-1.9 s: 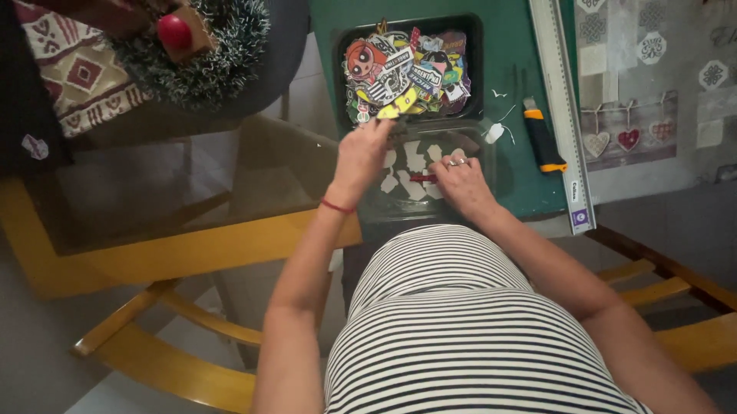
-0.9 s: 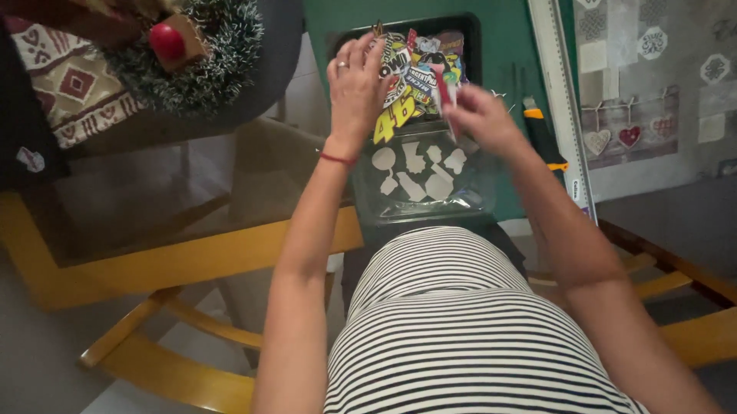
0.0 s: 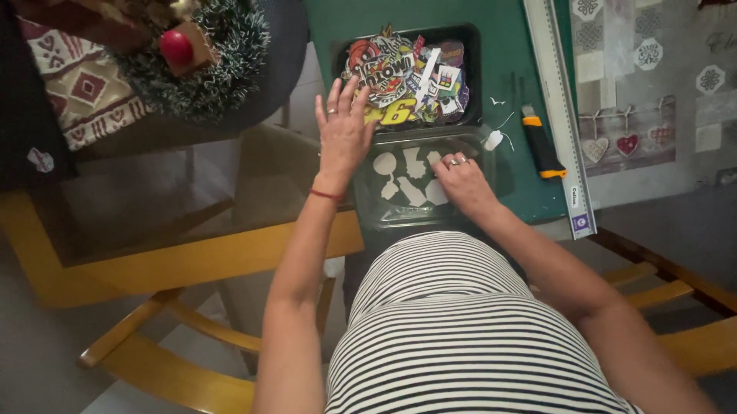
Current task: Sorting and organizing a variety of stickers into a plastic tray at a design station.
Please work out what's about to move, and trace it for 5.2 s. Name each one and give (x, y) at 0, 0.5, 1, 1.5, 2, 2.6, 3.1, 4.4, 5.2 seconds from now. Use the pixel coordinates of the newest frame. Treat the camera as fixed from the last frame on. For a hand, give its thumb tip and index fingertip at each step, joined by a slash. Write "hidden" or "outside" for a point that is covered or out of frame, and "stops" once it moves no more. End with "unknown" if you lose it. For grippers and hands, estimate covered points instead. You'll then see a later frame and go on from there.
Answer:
left hand: (374, 121)/(368, 88) (356, 133)/(351, 123) (366, 128)/(362, 119) (388, 133)/(377, 70) (391, 131)/(372, 76) (391, 135)/(392, 58) (390, 133)/(387, 61) (429, 110)/(416, 44) (408, 104)/(409, 69)
right hand: (448, 173)/(438, 166) (439, 173)/(441, 173) (448, 89)/(447, 97) (381, 73)/(358, 36) (385, 84)/(392, 41) (396, 75)/(400, 38) (403, 44)/(408, 35) (451, 113)/(446, 56) (458, 78)/(442, 63)

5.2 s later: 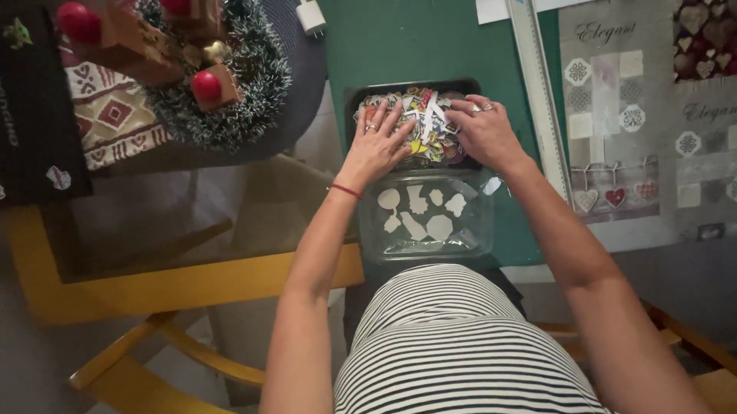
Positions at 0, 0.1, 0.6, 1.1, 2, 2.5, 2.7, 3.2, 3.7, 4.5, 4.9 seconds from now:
clear plastic lid decorated with stickers: (425, 215) (425, 215) (425, 215) (420, 217) (406, 221) (404, 219) (404, 219) (401, 221) (408, 235) (426, 204) (424, 122)
small white-backed sticker: (492, 185) (492, 185) (492, 185) (492, 185) (488, 191) (476, 188) (476, 188) (478, 194) (469, 137) hidden hidden
left hand: (414, 150)/(417, 120) (418, 152)/(418, 118) (385, 152)/(372, 119) (367, 226)/(357, 204) (356, 239)/(355, 223) (352, 239)/(349, 223) (351, 239)/(349, 222) (349, 241)/(346, 225) (354, 252)/(349, 246) (352, 246)/(348, 238) (336, 137)/(345, 113)
right hand: (461, 131)/(446, 116) (458, 131)/(445, 114) (460, 137)/(459, 107) (494, 202)/(488, 202) (486, 197)/(498, 188) (490, 191)/(495, 185) (490, 191)/(494, 183) (482, 195)/(485, 193) (477, 154)/(477, 140) (535, 153)/(494, 165) (492, 132)/(501, 105)

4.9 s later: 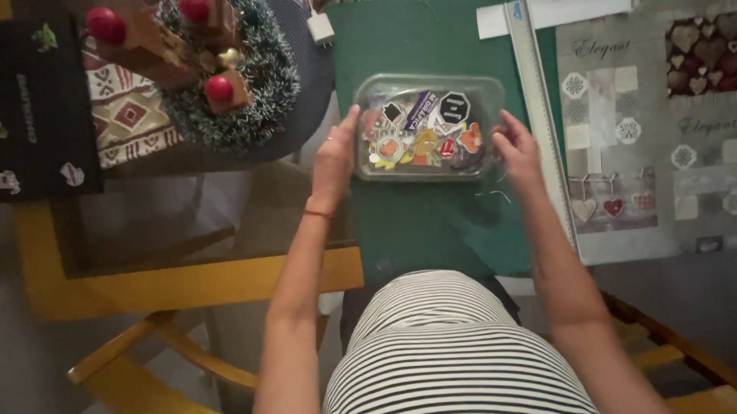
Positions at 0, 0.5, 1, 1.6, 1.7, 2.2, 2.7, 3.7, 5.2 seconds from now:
black plastic sticker tray: (424, 130) (415, 138) (414, 176) (409, 199) (409, 199) (408, 198) (419, 227) stops
clear plastic lid decorated with stickers: (428, 128) (415, 136) (414, 174) (409, 197) (409, 197) (408, 197) (419, 228) stops
stack of white paper sheets: hidden hidden (422, 124) (422, 124) (422, 124) (422, 124) (422, 124) (422, 124) (426, 145)
left hand: (344, 137)/(353, 113) (347, 138)/(346, 119) (354, 168)/(347, 161) (348, 188)/(345, 192) (349, 188)/(346, 192) (350, 166)/(349, 173) (353, 199)/(354, 202) (363, 193)/(360, 207) (357, 197)/(356, 196)
right hand: (494, 135)/(502, 110) (476, 135)/(483, 112) (471, 170)/(477, 160) (435, 184)/(442, 156) (434, 184)/(441, 156) (432, 184)/(440, 156) (482, 190)/(477, 187) (480, 180)/(481, 198) (437, 151)/(437, 153)

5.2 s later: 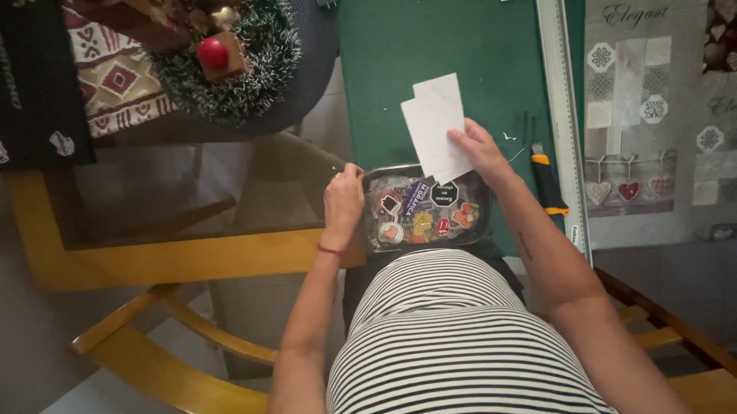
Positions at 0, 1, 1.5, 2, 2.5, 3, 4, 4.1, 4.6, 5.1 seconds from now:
black plastic sticker tray: (426, 212) (427, 220) (429, 214) (429, 214) (429, 214) (433, 207) (433, 202) (434, 202) (440, 202) (450, 193)
clear plastic lid decorated with stickers: (426, 210) (427, 217) (430, 213) (475, 269) (450, 233) (434, 204) (433, 200) (434, 200) (440, 200) (450, 191)
stack of white paper sheets: (439, 128) (426, 152) (466, 105) (429, 196) (429, 201) (429, 201) (437, 199) (437, 199) (437, 197) (448, 186)
left hand: (361, 177)/(360, 176) (374, 192)/(366, 191) (377, 186)/(374, 173) (404, 273)/(416, 266) (380, 224)/(385, 214) (380, 176)/(370, 169) (376, 173)/(370, 169) (375, 174)/(368, 169) (369, 169)/(370, 171) (377, 164)/(386, 162)
right hand: (447, 131)/(447, 132) (431, 152)/(435, 153) (479, 111)/(482, 110) (438, 186)/(431, 172) (473, 165)/(461, 166) (490, 173)/(499, 161) (495, 161)/(496, 171) (493, 162)/(494, 170) (497, 152)/(496, 163) (522, 141)/(522, 155)

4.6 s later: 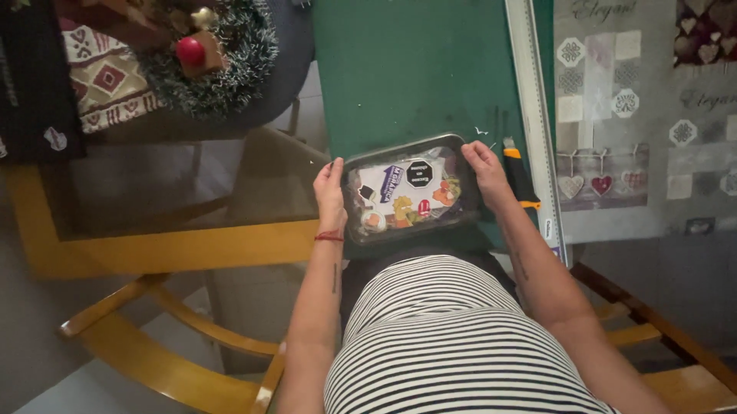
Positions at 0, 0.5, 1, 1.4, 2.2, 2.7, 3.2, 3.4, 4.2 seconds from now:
black plastic sticker tray: (409, 192) (416, 182) (415, 168) (417, 148) (423, 115) (428, 97) (414, 117) (401, 110) (391, 92)
clear plastic lid decorated with stickers: (409, 190) (416, 180) (415, 165) (417, 146) (423, 114) (428, 95) (414, 116) (401, 109) (391, 91)
stack of white paper sheets: (402, 186) (409, 174) (407, 158) (408, 138) (405, 99) (405, 79) (389, 122) (381, 119) (368, 109)
left hand: (339, 160)/(341, 162) (342, 154)/(353, 152) (343, 142)/(352, 138) (340, 131)/(348, 133) (342, 126)/(339, 139) (362, 140)/(356, 135) (367, 121)/(392, 131) (359, 119)/(386, 127) (356, 121)/(377, 113)
right hand: (464, 143)/(464, 154) (487, 131)/(487, 145) (481, 95)/(476, 110) (482, 101)/(477, 111) (506, 99)/(485, 105) (478, 92)/(456, 104) (466, 94)/(459, 90) (458, 103)/(443, 119) (478, 111)/(453, 127)

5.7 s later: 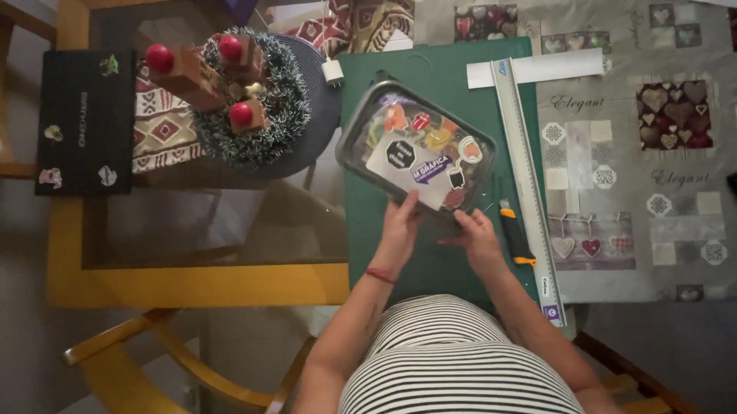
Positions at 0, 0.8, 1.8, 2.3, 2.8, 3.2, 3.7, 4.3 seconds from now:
black plastic sticker tray: (417, 149) (411, 191) (409, 190) (416, 192) (417, 192) (418, 189) (414, 193) (413, 197)
clear plastic lid decorated with stickers: (417, 148) (411, 189) (409, 188) (416, 190) (417, 190) (418, 188) (414, 192) (413, 196)
stack of white paper sheets: (409, 170) (416, 207) (414, 206) (417, 209) (418, 208) (417, 207) (419, 211) (417, 215)
left hand: (417, 185)/(412, 176) (356, 203)/(365, 204) (374, 155)/(368, 160) (388, 154)/(381, 157) (402, 149)/(391, 153) (367, 138)/(364, 135) (361, 212)/(360, 214) (365, 228)/(363, 230)
right hand: (457, 209)/(457, 216) (467, 192)/(476, 186) (440, 160)/(442, 149) (449, 145)/(455, 151) (453, 136)/(463, 155) (474, 154)/(473, 158) (475, 193)/(473, 195) (498, 222)/(512, 211)

